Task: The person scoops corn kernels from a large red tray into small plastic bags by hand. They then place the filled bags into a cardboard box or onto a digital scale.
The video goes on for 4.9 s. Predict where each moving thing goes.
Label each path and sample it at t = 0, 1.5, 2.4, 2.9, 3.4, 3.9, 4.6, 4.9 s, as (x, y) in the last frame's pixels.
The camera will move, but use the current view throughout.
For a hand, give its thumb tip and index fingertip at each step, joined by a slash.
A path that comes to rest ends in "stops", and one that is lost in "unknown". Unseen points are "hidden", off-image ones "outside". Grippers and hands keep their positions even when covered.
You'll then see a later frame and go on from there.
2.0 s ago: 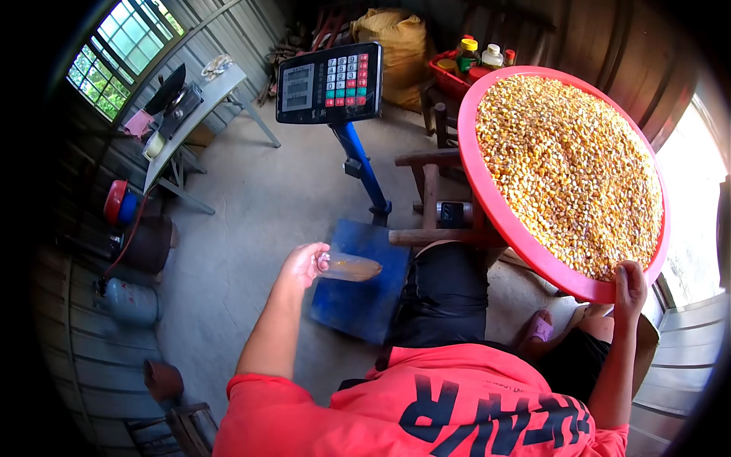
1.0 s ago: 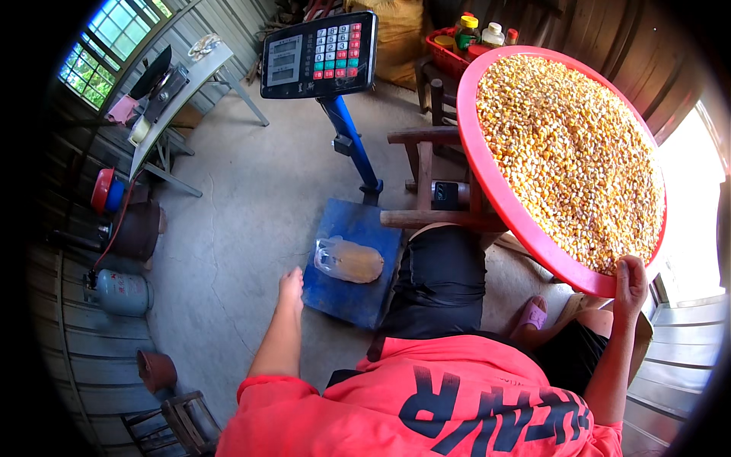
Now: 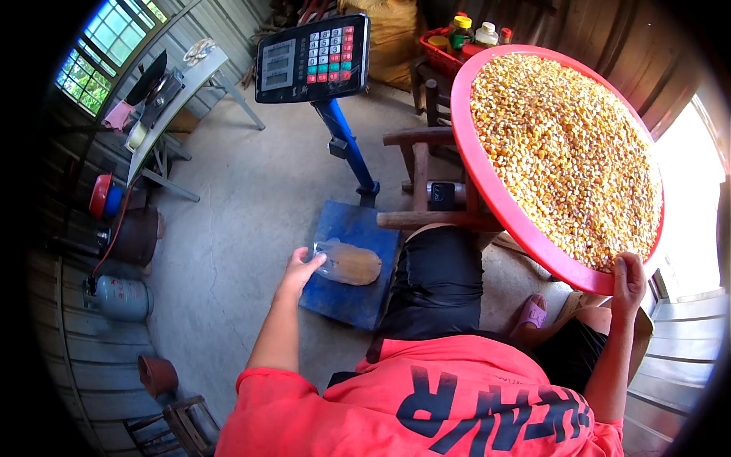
small plastic bag of corn kernels: (348, 263) (652, 196) (631, 226) (621, 229) (612, 246) (603, 241) (606, 258) (602, 262)
right hand: (619, 260)/(618, 260) (604, 256)/(606, 255) (696, 187)/(687, 180) (694, 212)/(696, 210) (673, 201)/(671, 179) (663, 222)/(662, 215) (652, 223)/(662, 220) (654, 224)/(661, 219)

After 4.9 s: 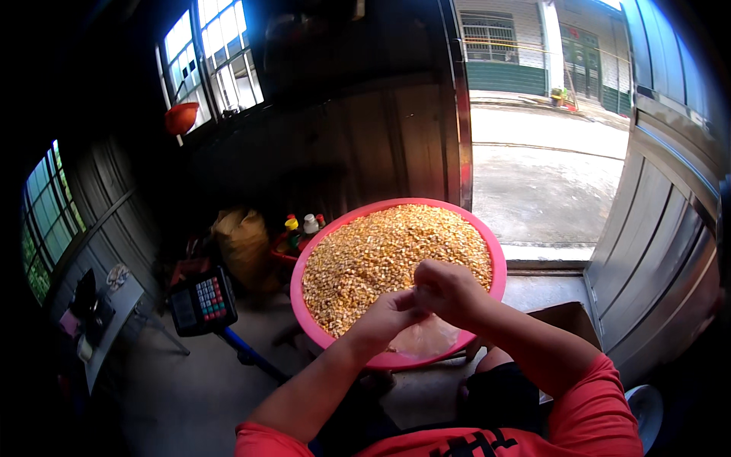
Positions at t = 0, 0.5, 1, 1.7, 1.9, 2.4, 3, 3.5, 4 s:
small plastic bag of corn kernels: (425, 337) (426, 334) (417, 339) (449, 292) (504, 279) (541, 320) (571, 356) (569, 355) (524, 351)
left hand: (430, 310)/(437, 300) (421, 299)/(428, 298) (408, 302)/(406, 300) (369, 314)/(371, 309) (377, 324)/(379, 322) (388, 335)/(390, 331) (343, 338)/(347, 335) (338, 337)/(343, 334) (339, 341)/(341, 336)
right hand: (422, 291)/(424, 284) (419, 288)/(419, 281) (422, 313)/(419, 314) (488, 222)/(496, 225) (545, 211)/(544, 210) unknown

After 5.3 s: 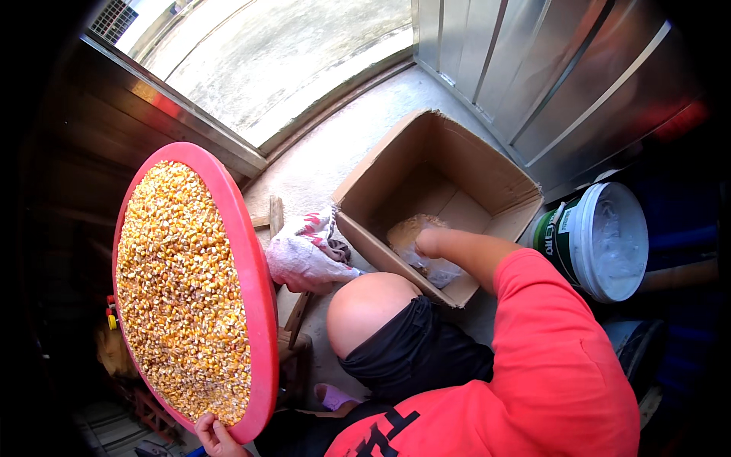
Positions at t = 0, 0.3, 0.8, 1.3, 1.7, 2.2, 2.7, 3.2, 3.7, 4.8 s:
clear plastic bag: hidden hidden hidden hidden hidden hidden hidden (622, 229) (655, 207) (221, 409)
left hand: (214, 422)/(211, 416) (217, 424)/(214, 419) (224, 421)/(219, 418) (217, 419)/(213, 413) (205, 412)/(202, 405) (203, 409)/(201, 404) (198, 402)/(195, 395) (201, 396)/(196, 390) (204, 404)/(198, 397) (209, 416)/(206, 397)
right hand: (425, 254)/(420, 256) (425, 258)/(425, 258) (433, 259)/(428, 257) (498, 215)/(492, 209) (585, 249)/(586, 241) (573, 249)/(570, 248) (581, 242)/(583, 240) (635, 220)/(635, 211) (683, 188)/(683, 172) (217, 405)/(185, 379)

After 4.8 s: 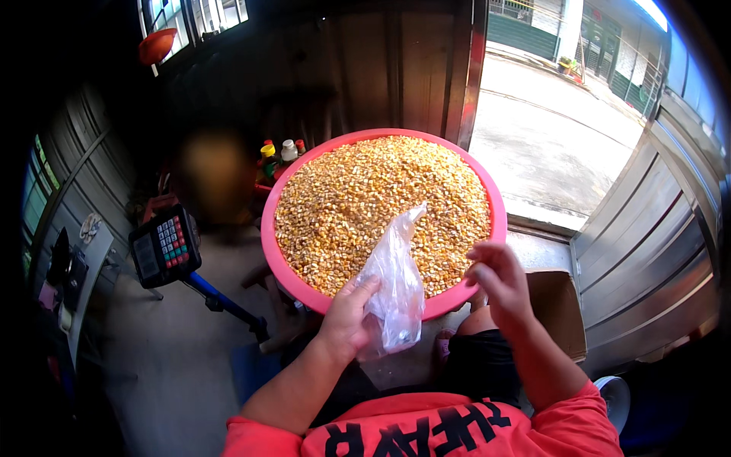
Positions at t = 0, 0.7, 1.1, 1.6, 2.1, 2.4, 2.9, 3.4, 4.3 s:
clear plastic bag: (394, 286) (375, 288) (400, 261) (411, 264) (452, 251) (435, 248) (439, 234) (408, 250) (392, 264)
left hand: (378, 279)/(388, 271) (375, 307)/(370, 264) (330, 284)/(341, 280) (310, 260)/(317, 256) (331, 238)/(313, 257) (344, 247)/(336, 240) (328, 256)/(335, 247) (319, 268)/(323, 262) (305, 266)/(318, 248)
right hand: (472, 274)/(473, 248) (432, 256)/(424, 256) (482, 226)/(473, 223) (498, 251)/(494, 244) (505, 222)/(499, 236) (495, 228)/(495, 223) (505, 218)/(498, 201) (503, 226)/(501, 210) (479, 246)/(458, 227)

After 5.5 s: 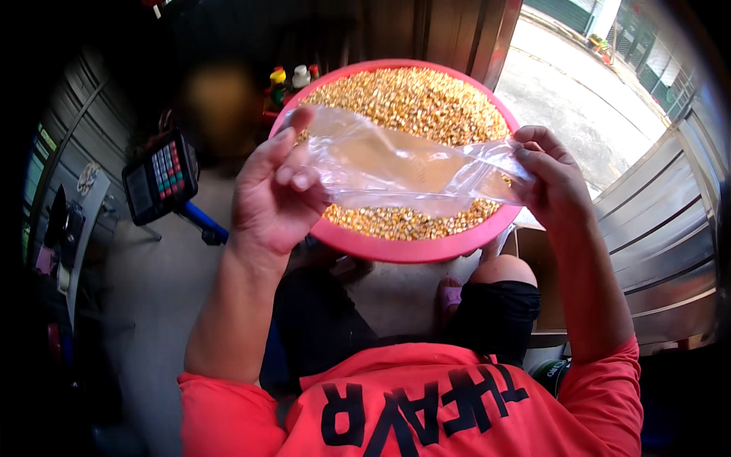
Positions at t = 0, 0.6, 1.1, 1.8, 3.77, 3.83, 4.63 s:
clear plastic bag: (405, 169) (402, 177) (393, 187) (393, 207) (421, 185) (414, 189) (425, 188)
left hand: (284, 134)/(307, 110) (344, 149)/(355, 119) (345, 153)/(360, 123) (358, 191)/(355, 158) (402, 165)/(392, 117) (397, 163)/(387, 116) (371, 148)/(357, 112)
right hand: (522, 151)/(521, 137) (474, 198)/(444, 192) (445, 201)/(424, 197) (443, 238)/(418, 181) (412, 97)/(413, 108) (403, 122)/(403, 134) (398, 197)/(395, 194)

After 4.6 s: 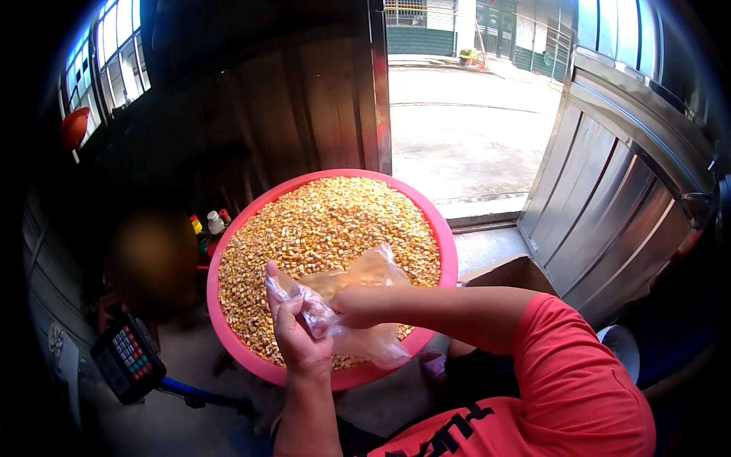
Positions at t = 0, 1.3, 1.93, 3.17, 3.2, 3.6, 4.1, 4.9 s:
clear plastic bag: (360, 314) (349, 307) (346, 318) (346, 313) (345, 314) (344, 323) (344, 323) (346, 315)
left hand: (298, 301)/(273, 266) (287, 292)/(280, 258) (299, 293)/(288, 257) (293, 297)/(282, 264) stops
right hand: (342, 323)/(339, 320) (383, 273)/(385, 270) (303, 256)/(312, 263) (391, 285)/(405, 280) (393, 278)/(406, 276) (326, 254)/(338, 255) (343, 283)/(345, 281) (390, 275)/(400, 278)

